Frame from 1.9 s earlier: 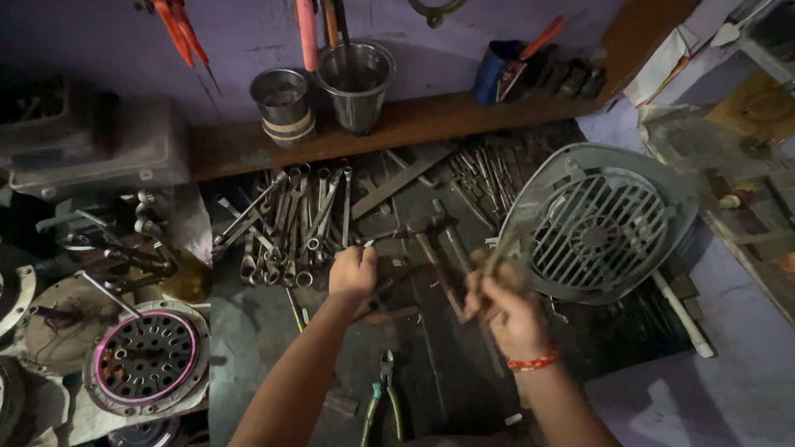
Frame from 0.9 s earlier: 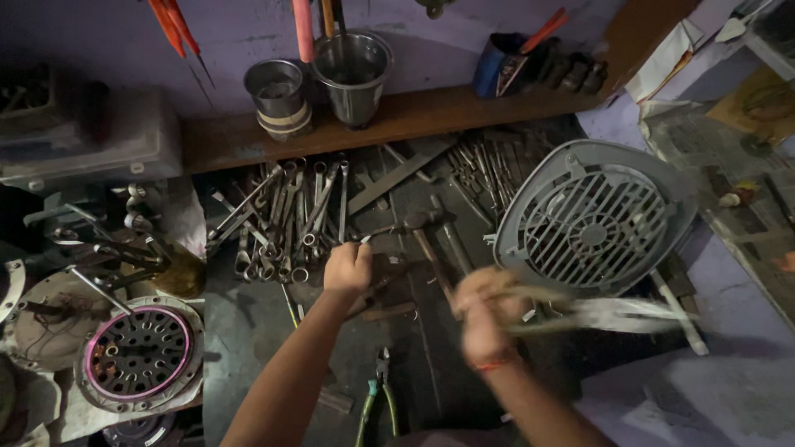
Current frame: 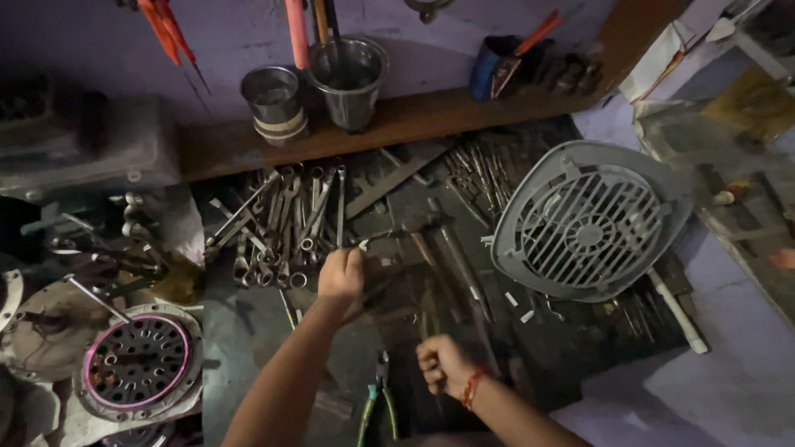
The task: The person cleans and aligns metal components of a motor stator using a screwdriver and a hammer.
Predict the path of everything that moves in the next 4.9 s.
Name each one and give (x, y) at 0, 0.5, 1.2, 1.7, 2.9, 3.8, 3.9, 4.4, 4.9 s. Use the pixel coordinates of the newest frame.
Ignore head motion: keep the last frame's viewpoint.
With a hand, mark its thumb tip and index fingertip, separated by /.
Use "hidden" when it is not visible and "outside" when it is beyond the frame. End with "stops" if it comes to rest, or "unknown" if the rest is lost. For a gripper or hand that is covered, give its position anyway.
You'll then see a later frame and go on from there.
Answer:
metal motor stator core: (361, 288) (363, 289) (363, 288) (367, 287) (381, 282) (368, 275) (364, 278) (349, 256) (353, 264)
yellow-handled screwdriver: (289, 313) (289, 313) (289, 313) (289, 313) (289, 313) (370, 357) (396, 336) (422, 277) (407, 269)
long dark metal pliers: (429, 317) (466, 321) (475, 244) (447, 246) stops
left hand: (356, 253)/(356, 251) (361, 255)/(361, 257) (361, 254)/(358, 257) (366, 249)/(362, 262) (382, 254)/(375, 269) (369, 238)/(362, 253) (365, 239)/(361, 260) (319, 241)/(338, 254) (329, 245)/(337, 266)
right hand: (422, 351)/(430, 354) (439, 334)/(443, 330) (462, 265)/(493, 234) (435, 307)/(439, 293) (397, 285)/(397, 265) (394, 353)/(381, 341) (431, 350)/(421, 341) (443, 301)/(444, 281) (434, 297)/(431, 277)

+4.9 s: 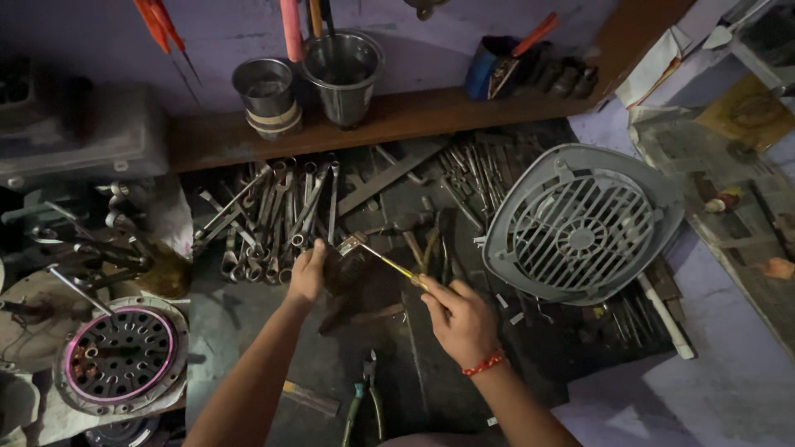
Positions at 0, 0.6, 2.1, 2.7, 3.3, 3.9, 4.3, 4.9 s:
metal motor stator core: (344, 261) (352, 261) (353, 257) (360, 262) (359, 263) (360, 258) stops
yellow-handled screwdriver: (397, 267) (399, 281) (395, 277) (401, 289) (403, 289) (398, 277) (396, 273) (426, 286)
left hand: (320, 241)/(328, 263) (341, 250)/(349, 255) (347, 240)/(354, 245) (358, 239)/(361, 247) (360, 237)/(358, 245) (361, 232)/(356, 263) (362, 254)/(360, 229) (361, 260)/(352, 224)
right hand: (424, 296)/(422, 275) (423, 307)/(419, 284) (415, 303)/(410, 280) (423, 315)/(417, 292) (425, 314)/(419, 292) (418, 296)/(413, 277) (413, 291)/(409, 273) (418, 293)/(422, 276)

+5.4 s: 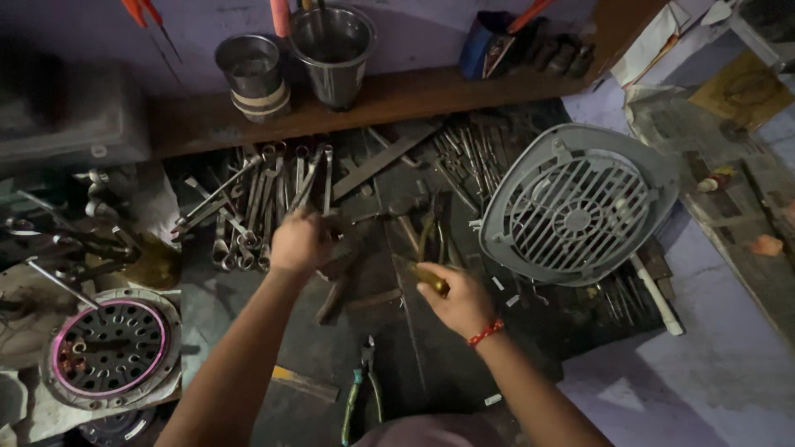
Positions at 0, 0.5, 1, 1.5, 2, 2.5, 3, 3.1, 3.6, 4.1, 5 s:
metal motor stator core: (329, 233) (356, 255) (356, 251) (356, 247) (353, 246) (350, 239) stops
yellow-handled screwdriver: (426, 276) (421, 286) (400, 281) (396, 278) (391, 270) (387, 261) (386, 259) (388, 258) (389, 260) (388, 263) (382, 253)
left hand: (329, 238)/(319, 225) (353, 269)/(356, 244) (359, 262)/(358, 242) (356, 259)/(355, 243) (356, 257)/(352, 239) (353, 251)/(346, 236) stops
right hand: (418, 285)/(421, 264) (434, 301)/(436, 288) (415, 302)/(410, 278) (414, 302)/(411, 282) (411, 288)/(418, 288) (402, 275)/(409, 279) (404, 274)/(412, 277) (405, 270)/(408, 273) (407, 275)/(410, 272) (408, 281)/(408, 271) (404, 269)/(411, 264)

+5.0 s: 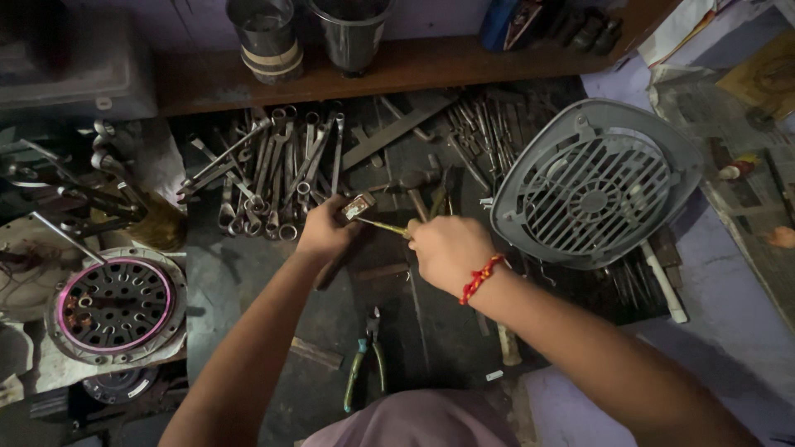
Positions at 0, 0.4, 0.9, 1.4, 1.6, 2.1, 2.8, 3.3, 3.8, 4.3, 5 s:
yellow-handled screwdriver: (391, 227) (393, 224) (386, 211) (357, 164) (344, 143) (340, 133) (335, 136) (342, 140) (387, 154) (415, 205) (403, 192)
left hand: (359, 224)/(351, 207) (355, 220)/(355, 209) (346, 218)/(359, 208) (344, 200)/(351, 204) stops
right hand: (413, 244)/(421, 239) (414, 236)/(425, 236) (408, 217)/(422, 211) (376, 171)/(372, 165) (336, 160)/(340, 133) (320, 136)/(336, 105) (315, 144)/(329, 113) (321, 146)/(336, 116) (370, 147)/(388, 134) (423, 232)/(422, 224) (375, 228)/(372, 213)

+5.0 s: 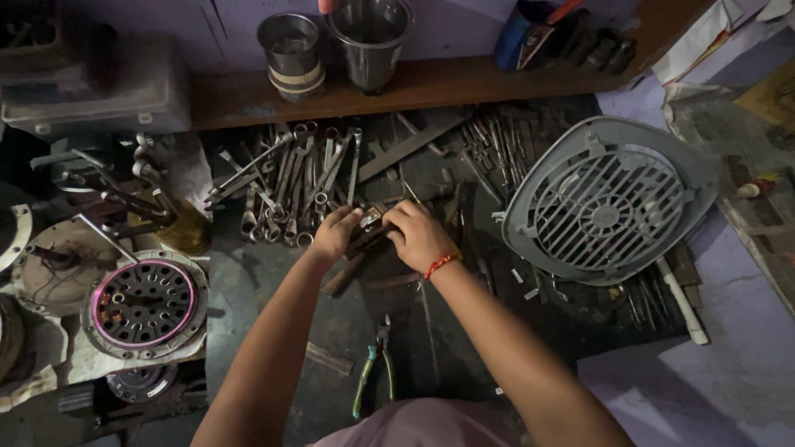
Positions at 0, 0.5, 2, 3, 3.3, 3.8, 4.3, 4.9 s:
metal motor stator core: (369, 223) (373, 229) (364, 221) (389, 229) (397, 235) (390, 239) (391, 227) (378, 218)
yellow-handled screwdriver: (416, 201) (414, 201) (412, 195) (448, 199) stops
left hand: (357, 210)/(357, 209) (377, 226)/(373, 221) (364, 220)/(362, 217) (394, 233)/(382, 221) (406, 244)/(399, 224) (410, 257)/(398, 243) (398, 241)/(386, 229) (385, 189)/(370, 206)
right hand: (389, 235)/(386, 220) (397, 232)/(389, 224) (396, 228)/(387, 215) (410, 238)/(418, 226) (411, 234)/(425, 226) (416, 252)/(425, 237) (404, 232)/(415, 214) (386, 211)/(402, 200)

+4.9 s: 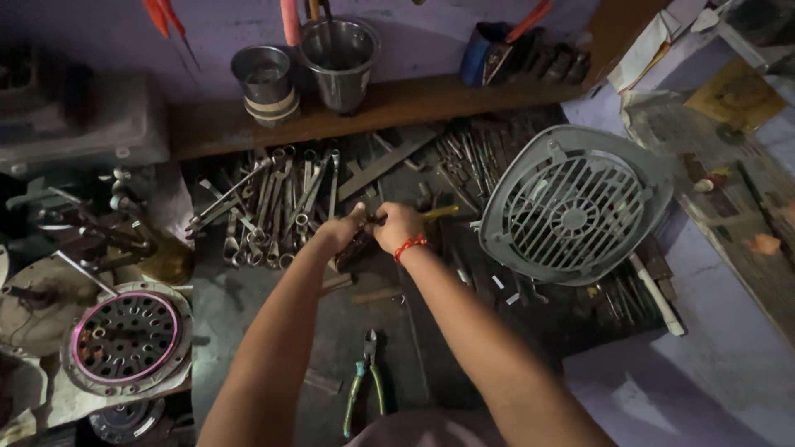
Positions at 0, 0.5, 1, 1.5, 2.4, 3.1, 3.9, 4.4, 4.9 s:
thin slotted stator lamination plate: hidden hidden hidden hidden hidden hidden hidden (378, 275) (392, 252)
left hand: (364, 207)/(352, 225) (358, 211)/(345, 231) (358, 209)/(349, 224) (360, 212)/(353, 229) (363, 215)/(354, 232) (363, 212)/(357, 234) (353, 198)/(353, 216) (343, 204)/(338, 224) (351, 209)/(343, 227)
right hand: (367, 228)/(382, 217) (361, 231)/(372, 226) (373, 241)/(360, 233) (373, 248)/(367, 247) (377, 258)/(371, 257) (380, 261)/(372, 260) (385, 263)/(372, 261) (408, 294)/(395, 290) (417, 260)/(417, 253)

